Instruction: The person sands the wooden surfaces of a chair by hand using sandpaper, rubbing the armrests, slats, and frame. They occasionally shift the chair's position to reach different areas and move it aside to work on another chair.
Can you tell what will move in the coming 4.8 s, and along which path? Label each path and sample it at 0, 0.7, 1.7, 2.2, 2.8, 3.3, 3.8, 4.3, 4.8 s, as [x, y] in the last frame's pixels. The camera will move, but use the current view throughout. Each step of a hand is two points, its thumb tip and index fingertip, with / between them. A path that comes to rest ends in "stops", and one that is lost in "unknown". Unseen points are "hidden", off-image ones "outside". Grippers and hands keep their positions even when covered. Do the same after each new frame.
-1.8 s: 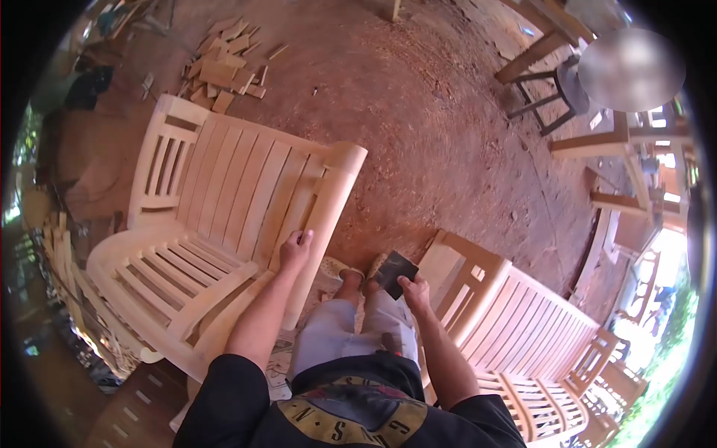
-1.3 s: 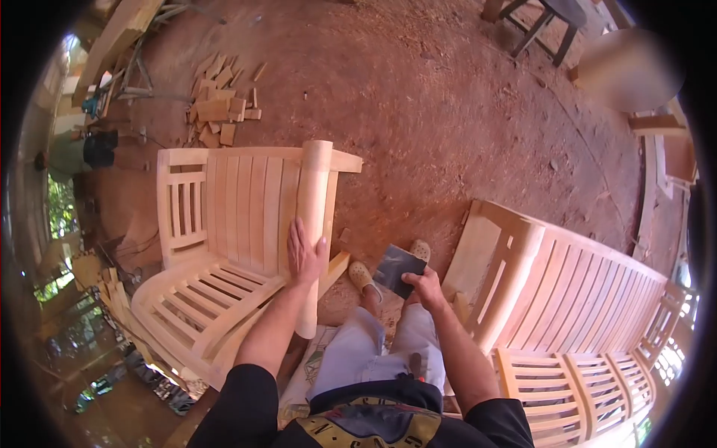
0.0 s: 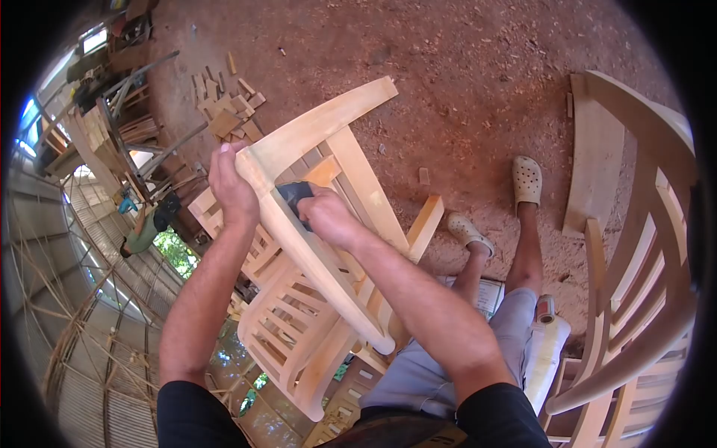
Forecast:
dark sandpaper sheet: [295, 198] [286, 194] [303, 214] [369, 300] [397, 304] [379, 313] [374, 310] [373, 313] [362, 300]
left hand: [223, 147]/[244, 146] [224, 147]/[242, 145] [226, 146]/[244, 145] [226, 140]/[240, 139] [228, 142]/[235, 133] [229, 143]/[233, 132] [230, 142]/[235, 136] [229, 140]/[237, 135] [230, 143]/[241, 142]
right hand: [302, 208]/[287, 197] [293, 201]/[276, 184] [307, 230]/[293, 209] [374, 309]/[362, 293] [402, 313]/[393, 303] [383, 320]/[372, 311] [380, 319]/[369, 307] [377, 320]/[364, 301] [369, 311]/[354, 286]

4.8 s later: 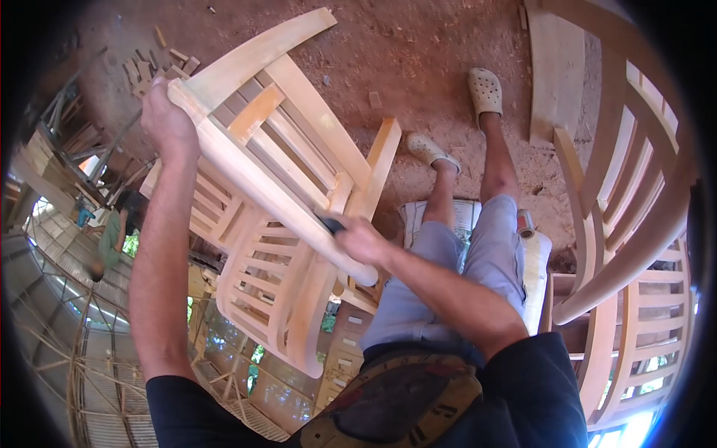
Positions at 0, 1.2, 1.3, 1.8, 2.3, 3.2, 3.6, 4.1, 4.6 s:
dark sandpaper sheet: [332, 225] [248, 142] [231, 125] [247, 137] [313, 201] [280, 104] [397, 98] [411, 112] hidden
left hand: [159, 80]/[172, 81] [158, 82]/[175, 81] [157, 82]/[174, 83] [158, 82]/[172, 82] [159, 80]/[171, 82] [156, 83]/[174, 80] [158, 81]/[173, 84] [162, 78]/[172, 85] [159, 83]/[148, 86]
right hand: [341, 235]/[319, 212] [254, 148]/[231, 129] [244, 137]/[222, 126] [258, 148]/[248, 148] [328, 200]/[302, 181] [297, 112]/[277, 84] [401, 111]/[396, 87] [427, 114]/[430, 104] unknown

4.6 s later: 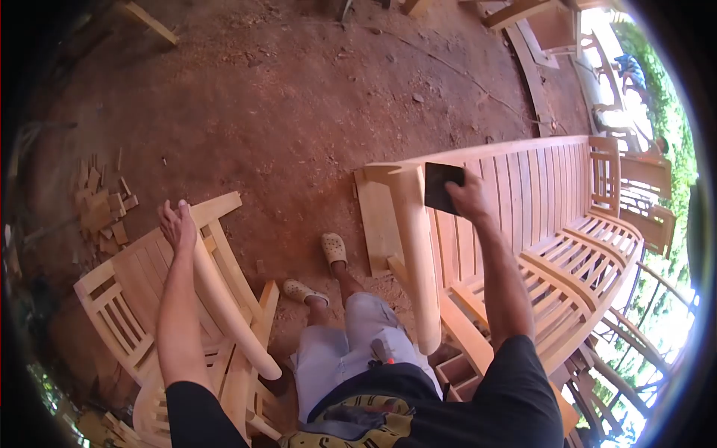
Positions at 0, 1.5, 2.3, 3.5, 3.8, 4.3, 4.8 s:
dark sandpaper sheet: [443, 187] [258, 404] hidden [261, 357] [262, 359] [265, 359] [257, 396]
left hand: [182, 201]/[168, 199] [244, 418]/[250, 406] unknown
right hand: [445, 186]/[444, 175] [258, 399]/[252, 388] [284, 340]/[274, 328] [263, 357]/[256, 345] [264, 359]/[256, 347] [266, 358]/[260, 347] [260, 396]/[248, 384]

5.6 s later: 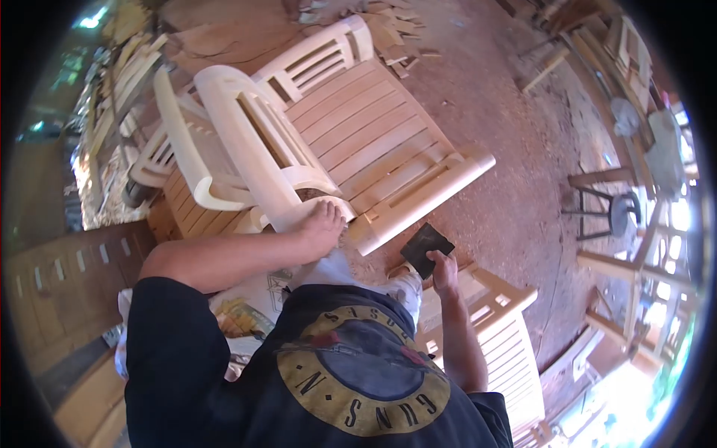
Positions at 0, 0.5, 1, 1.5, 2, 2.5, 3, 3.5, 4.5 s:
dark sandpaper sheet: [426, 249] [392, 279] [386, 253] [366, 207] [361, 216] [361, 215] [362, 218] [363, 214] [373, 216]
left hand: [330, 237]/[340, 214] [346, 237]/[351, 220] [377, 209]/[375, 199] [279, 144]/[281, 130] [269, 143]/[275, 134] [266, 142]/[271, 135] unknown
right hand: [430, 252]/[424, 253] [392, 285]/[390, 282] [386, 257]/[382, 255] [356, 209]/[359, 208] [362, 201]/[363, 206] [360, 200]/[361, 204] [357, 202]/[358, 206] [355, 204]/[355, 208] [375, 206]/[375, 211]

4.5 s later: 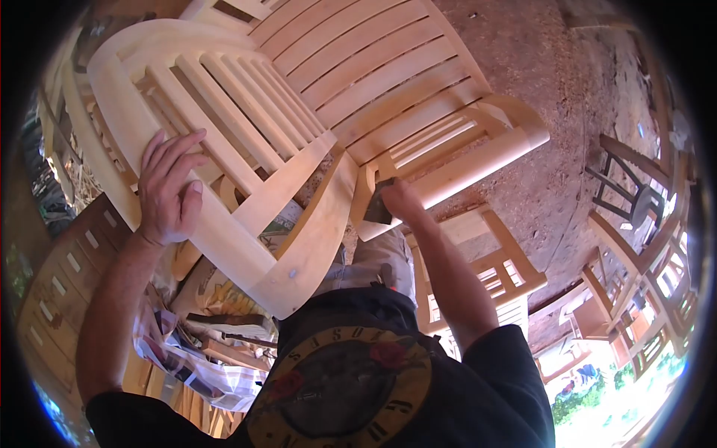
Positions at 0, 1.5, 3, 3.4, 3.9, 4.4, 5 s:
dark sandpaper sheet: [380, 203] [336, 273] [318, 293] [346, 232] [419, 295] [401, 284] [333, 234]
left hand: [190, 186]/[196, 162] [191, 187]/[194, 173] [195, 182]/[201, 169] [193, 182]/[202, 168] [309, 298]/[331, 267] [344, 236]/[346, 211] [295, 238]/[300, 210]
right hand: [383, 191]/[383, 193] [332, 277]/[333, 259] [316, 306]/[324, 302] [336, 250]/[356, 226] [410, 302]/[428, 293] [400, 296]/[409, 281] [321, 246]/[345, 225]

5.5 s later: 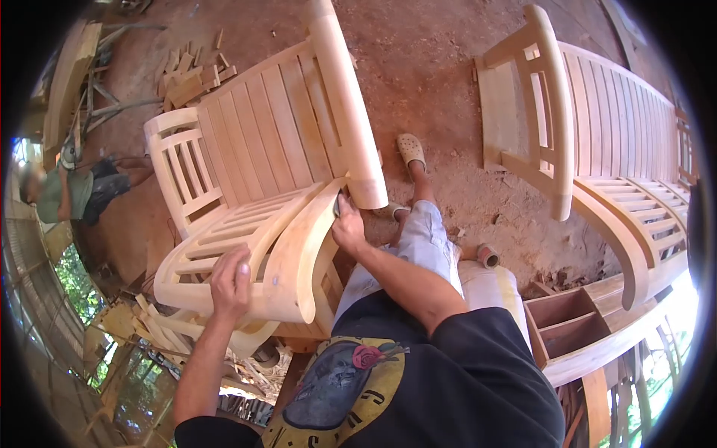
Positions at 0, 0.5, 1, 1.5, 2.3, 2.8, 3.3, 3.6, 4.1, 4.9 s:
dark sandpaper sheet: [338, 206] [336, 213] [337, 213] [337, 210] [333, 215] [337, 209] [330, 226] [337, 212] [337, 219] [320, 249]
left hand: [246, 269]/[247, 253] [257, 288]/[251, 264] stops
right hand: [340, 222]/[340, 196] [341, 230]/[340, 202] [341, 226]/[341, 200] [342, 225]/[339, 198] [342, 232]/[335, 201] [342, 227]/[337, 198] [337, 242]/[336, 211] [339, 228]/[342, 202] [339, 231]/[343, 206] [337, 262]/[323, 233]

